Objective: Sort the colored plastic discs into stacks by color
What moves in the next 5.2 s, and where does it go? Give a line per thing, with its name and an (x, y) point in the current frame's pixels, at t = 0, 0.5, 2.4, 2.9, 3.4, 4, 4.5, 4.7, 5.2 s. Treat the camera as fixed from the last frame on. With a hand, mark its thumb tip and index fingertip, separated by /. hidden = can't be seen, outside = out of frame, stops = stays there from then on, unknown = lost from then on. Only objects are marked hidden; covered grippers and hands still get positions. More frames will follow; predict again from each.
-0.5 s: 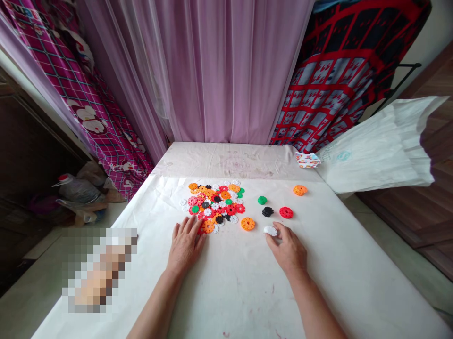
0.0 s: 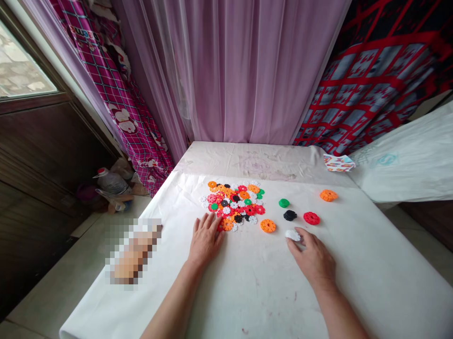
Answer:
white plastic disc: hidden hidden hidden (254, 219) (254, 219) (253, 218) (296, 228) (296, 230) (294, 231)

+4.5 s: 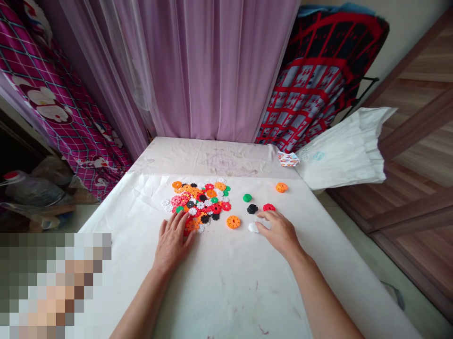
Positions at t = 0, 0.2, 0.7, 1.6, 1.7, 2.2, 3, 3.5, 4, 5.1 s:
white plastic disc: hidden hidden hidden (201, 228) (201, 228) (202, 238) (226, 239) (260, 226) hidden hidden
white plastic disc: hidden hidden hidden hidden hidden hidden hidden hidden (221, 237) (258, 233)
right hand: (259, 221)/(256, 217) (258, 227)/(254, 223) (257, 230)/(251, 223) (254, 230)/(250, 224) (243, 226)/(241, 225) (201, 238)/(197, 237) (223, 240)/(222, 234) (259, 229)/(260, 224) (223, 236)/(218, 234) (252, 236)/(253, 229)

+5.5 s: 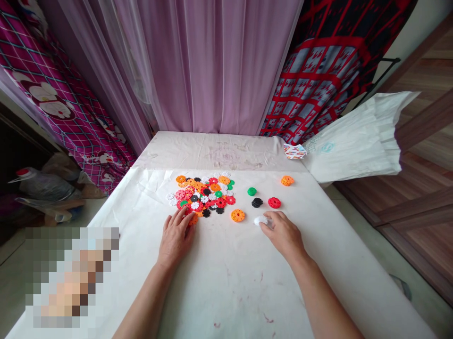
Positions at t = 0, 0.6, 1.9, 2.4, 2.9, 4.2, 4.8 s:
stack of white discs: (259, 221) (258, 221) (258, 180) stops
stack of red discs: (275, 202) (275, 202) (275, 202) (274, 202) (273, 187) (270, 180) (270, 180)
stack of orange discs: (238, 216) (238, 216) (238, 216) (238, 216) (238, 216) (236, 220) (290, 190)
right hand: (263, 222)/(263, 217) (259, 224)/(255, 221) (258, 183)/(256, 180) (273, 207)/(268, 196) (273, 191)/(269, 186) (237, 226)/(233, 219) (286, 191)/(294, 182)

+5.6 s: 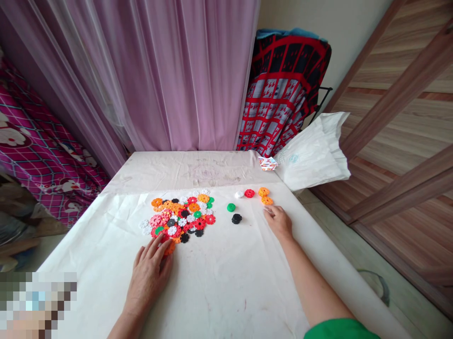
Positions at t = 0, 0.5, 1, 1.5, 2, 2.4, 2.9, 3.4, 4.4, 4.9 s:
pile of mixed colored discs: (180, 217) (180, 217) (180, 217) (180, 217) (180, 217) (180, 217) (180, 217) (182, 223) (186, 238) (184, 240)
left hand: (168, 254)/(171, 241) (167, 254)/(173, 241) (168, 254)/(172, 241) (167, 255)/(172, 241) (161, 255)/(164, 239) (168, 250)/(164, 236) (164, 240)/(161, 227) (179, 216)/(175, 205) (183, 252)/(174, 230) (142, 252)/(149, 240)
right hand: (267, 211)/(266, 209) (249, 262)/(248, 271) (277, 210)/(269, 207) (271, 227)/(265, 224) (249, 252)/(241, 250) (242, 253)/(235, 252) (210, 234)/(203, 226) (181, 216)/(182, 205) (207, 250)/(205, 240) (221, 246)/(217, 243)

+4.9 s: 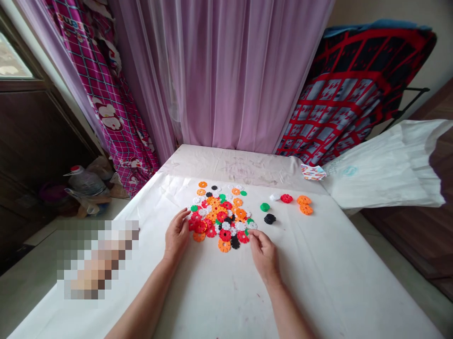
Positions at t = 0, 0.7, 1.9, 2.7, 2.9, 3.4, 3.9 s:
red plastic disc: (243, 236) (242, 238) (264, 237) (267, 242) stops
red plastic disc: (225, 235) (225, 235) (225, 235) (226, 232) (227, 233) (267, 238) (267, 240)
left hand: (185, 219)/(191, 213) (183, 222)/(188, 214) (185, 221)/(187, 213) (193, 225)/(198, 217) stops
right hand: (252, 236)/(248, 233) (250, 247)/(240, 241) (261, 240)/(266, 230) (224, 234)/(225, 233) (226, 233)/(226, 228) (267, 240)/(266, 235) (266, 242)/(265, 236)

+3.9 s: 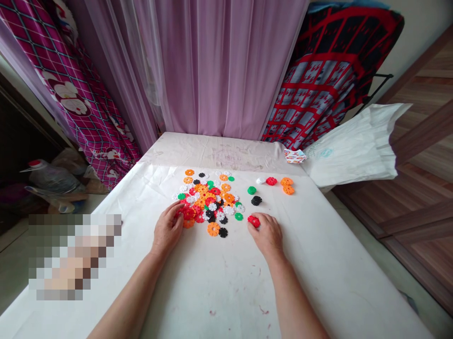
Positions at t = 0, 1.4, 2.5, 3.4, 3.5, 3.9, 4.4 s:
green plastic disc: (239, 217) (252, 188) stops
black plastic disc: (223, 233) (223, 233) (223, 232) (233, 218) (234, 218) (256, 199) (256, 199)
right hand: (252, 222)/(251, 217) (254, 189)/(255, 186) (224, 235)/(223, 230) (236, 220)/(235, 220) (234, 220)/(233, 220) (260, 200)/(260, 199) (258, 198)/(258, 198)

